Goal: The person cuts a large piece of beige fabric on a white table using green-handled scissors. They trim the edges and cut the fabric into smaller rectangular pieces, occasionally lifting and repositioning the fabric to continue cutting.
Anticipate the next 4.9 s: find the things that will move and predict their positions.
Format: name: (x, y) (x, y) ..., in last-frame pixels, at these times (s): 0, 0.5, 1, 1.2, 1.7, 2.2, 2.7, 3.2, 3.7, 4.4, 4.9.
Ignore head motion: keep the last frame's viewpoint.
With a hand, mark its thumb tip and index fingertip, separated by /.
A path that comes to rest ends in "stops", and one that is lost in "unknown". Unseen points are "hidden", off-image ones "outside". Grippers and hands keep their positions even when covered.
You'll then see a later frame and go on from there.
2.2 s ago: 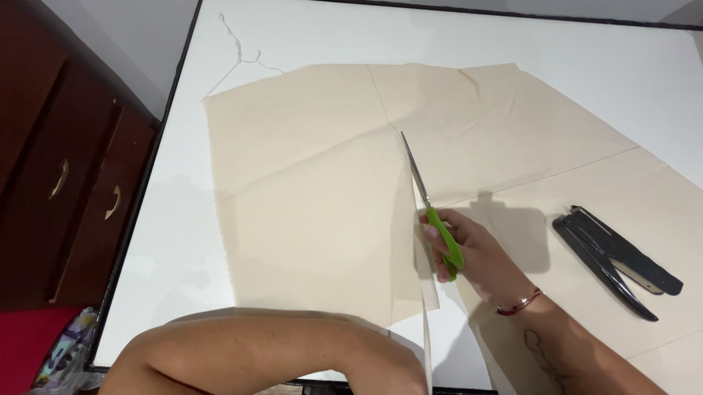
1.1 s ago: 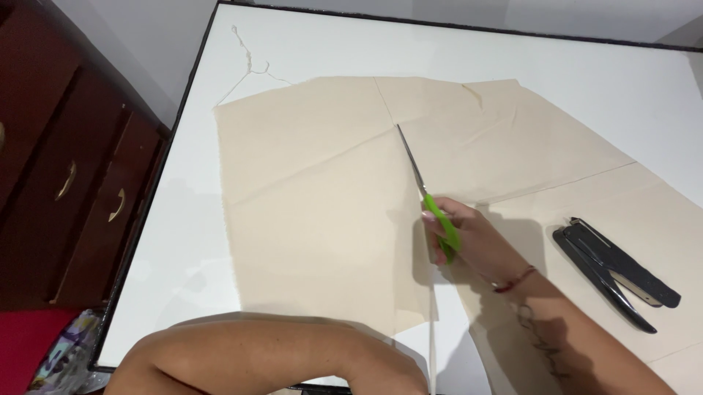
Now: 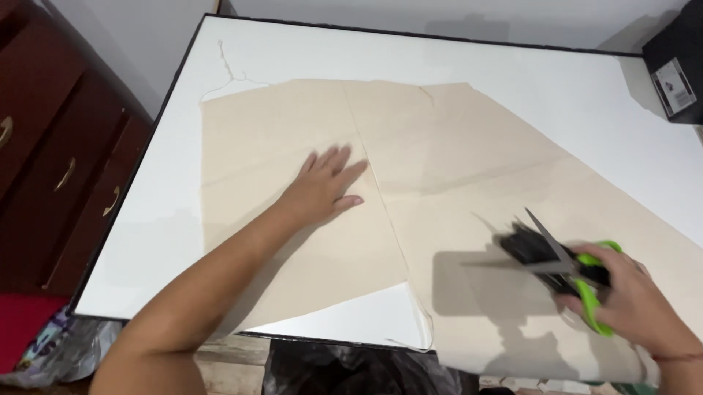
green-handled scissors: (573, 269) (563, 244) (512, 226) (514, 229) (526, 217) (450, 134) (444, 149) (409, 200) (392, 176) (388, 174) (385, 171)
black stapler: (546, 263) (545, 242) (495, 216) (495, 220) (510, 211) (434, 134) (429, 122) stops
large beige fabric: (505, 203) (496, 211) (530, 198) (535, 185) (503, 188) (504, 219) (488, 218) (472, 179) (459, 161) stops
left hand: (364, 200)/(367, 170) (376, 100)/(367, 107) (425, 142)/(422, 159) (421, 112)/(425, 121) (364, 94)/(347, 99) (351, 116)/(352, 97) (372, 225)/(370, 207) (362, 188)/(356, 188) (351, 174)/(348, 153) (300, 164)/(281, 141) (299, 172)/(280, 136)
right hand: (561, 300)/(572, 250) (574, 275)/(563, 225) (511, 250)/(508, 203) (513, 254)/(511, 208) (518, 244)/(524, 198) (435, 163)/(459, 120) (435, 181)/(433, 161) (417, 204)/(397, 219) (395, 185)/(390, 199) (387, 183)/(387, 193) (382, 184)/(379, 194)

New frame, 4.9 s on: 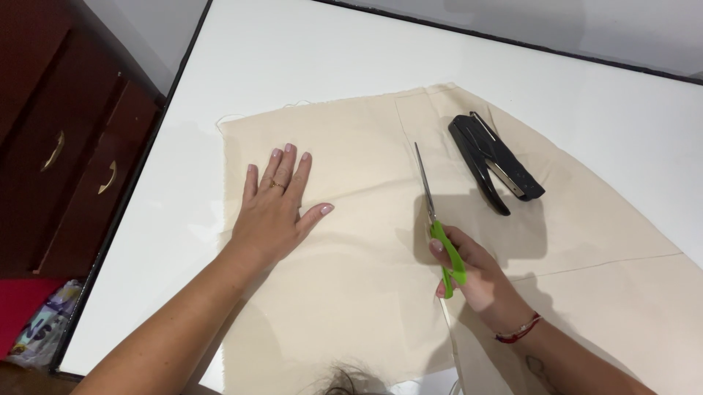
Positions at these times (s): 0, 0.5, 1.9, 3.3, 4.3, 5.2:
green-handled scissors: (434, 222) (434, 222) (423, 170) (414, 147) (490, 146) (464, 324)
thin beige fabric strip: hidden hidden hidden hidden (438, 370) (403, 393)
left hand: (328, 206)/(307, 156) (327, 207)/(305, 156) (328, 209)/(305, 160) (328, 208)/(304, 160) (299, 189)/(286, 141) outside
right hand: (431, 242)/(421, 244) (434, 253)/(422, 246) (421, 183)/(411, 194) (411, 157)/(406, 172) (475, 188)/(483, 146) (477, 314)/(462, 312)

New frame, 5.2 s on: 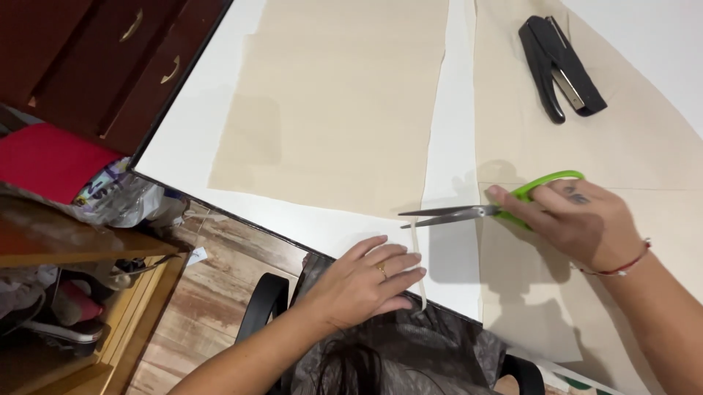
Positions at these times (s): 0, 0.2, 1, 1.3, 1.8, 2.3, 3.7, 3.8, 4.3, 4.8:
green-handled scissors: (492, 210) (473, 212) (457, 214) (538, 172) (597, 207) stops
rectangular beige fabric piece: (341, 99) (341, 99) (341, 99) (341, 99) (341, 99) (348, 161) (345, 140) (345, 147) (342, 144) (341, 138)
thin beige fabric strip: (418, 263) (414, 260) (408, 274) (266, 297) hidden hidden hidden hidden hidden hidden
left hand: (413, 303)/(421, 272) (412, 293)/(420, 282) (411, 298)/(411, 299) (257, 271)/(265, 275) (271, 238)/(266, 185) (347, 275)/(383, 267) (261, 189)/(282, 150) (260, 205)/(279, 175) (305, 183)/(279, 125) (303, 128)/(290, 89)
right hand: (505, 208)/(494, 191) (489, 209)/(474, 194) (463, 203)/(455, 198) (542, 178)/(551, 155) (630, 243)/(616, 197) (493, 263)/(493, 191) (438, 139)/(443, 96) (440, 139)/(444, 99) (424, 133)/(428, 98) (397, 211)/(379, 171)

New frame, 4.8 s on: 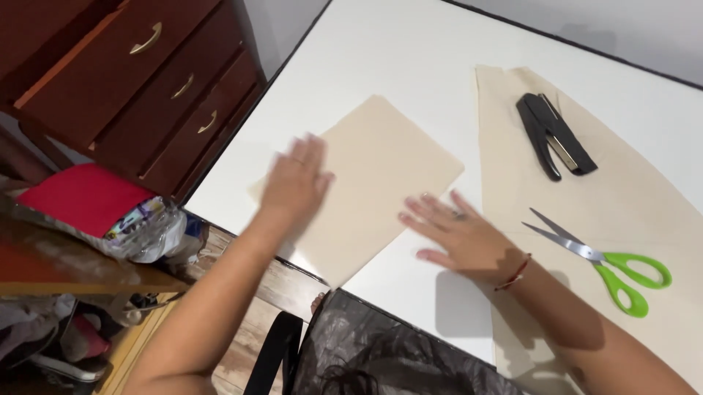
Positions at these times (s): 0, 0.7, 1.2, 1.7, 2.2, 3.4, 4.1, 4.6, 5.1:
black stapler: (554, 134) (554, 134) (554, 134) (554, 134) (554, 134) (554, 134) (554, 134) (561, 117) outside
rectangular beige fabric piece: (362, 187) (416, 198) (529, 190) outside outside outside outside stops
left hand: (334, 177)/(324, 145) (355, 179)/(352, 175) (386, 154)/(381, 161) (589, 240)/(580, 221) (687, 317)/(687, 266) outside unknown
right hand: (415, 253)/(399, 216) (429, 194)/(431, 217) (522, 204)/(518, 209) outside outside outside (552, 196)/(567, 154) (573, 140)/(575, 124) outside

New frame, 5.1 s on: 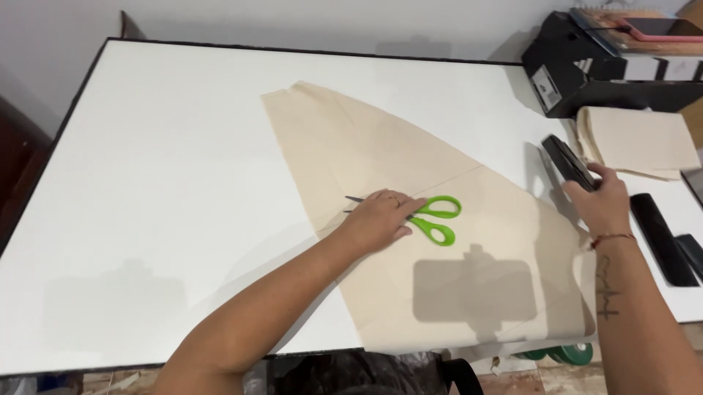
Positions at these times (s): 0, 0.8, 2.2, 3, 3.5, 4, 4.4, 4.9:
green-handled scissors: (413, 215) (158, 181) (105, 195) stops
black stapler: (568, 163) (576, 188) stops
large beige fabric: (439, 230) (439, 230) (461, 234) (379, 159) (322, 107) (385, 160) (388, 161) (369, 170)
left hand: (407, 232)/(422, 200) (183, 189)/(149, 182) (210, 89)/(211, 83) unknown
right hand: (565, 182)/(580, 167) (635, 386)/(678, 365) unknown

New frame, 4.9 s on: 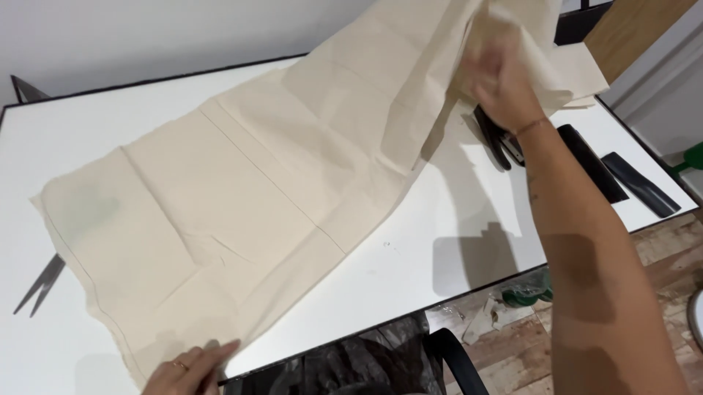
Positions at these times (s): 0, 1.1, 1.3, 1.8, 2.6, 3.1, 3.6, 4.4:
green-handled scissors: (55, 266) (55, 266) (20, 266) outside outside outside outside (320, 245)
black stapler: (497, 140) (315, 164) (281, 168) (271, 196) (281, 225) stops
large beige fabric: (319, 176) (319, 177) (319, 177) (319, 177) (319, 177) (311, 206) (263, 251) (303, 238)
left hand: (209, 371)/(233, 343) (64, 280)/(41, 249) (62, 268)/(47, 247) outside outside outside outside outside

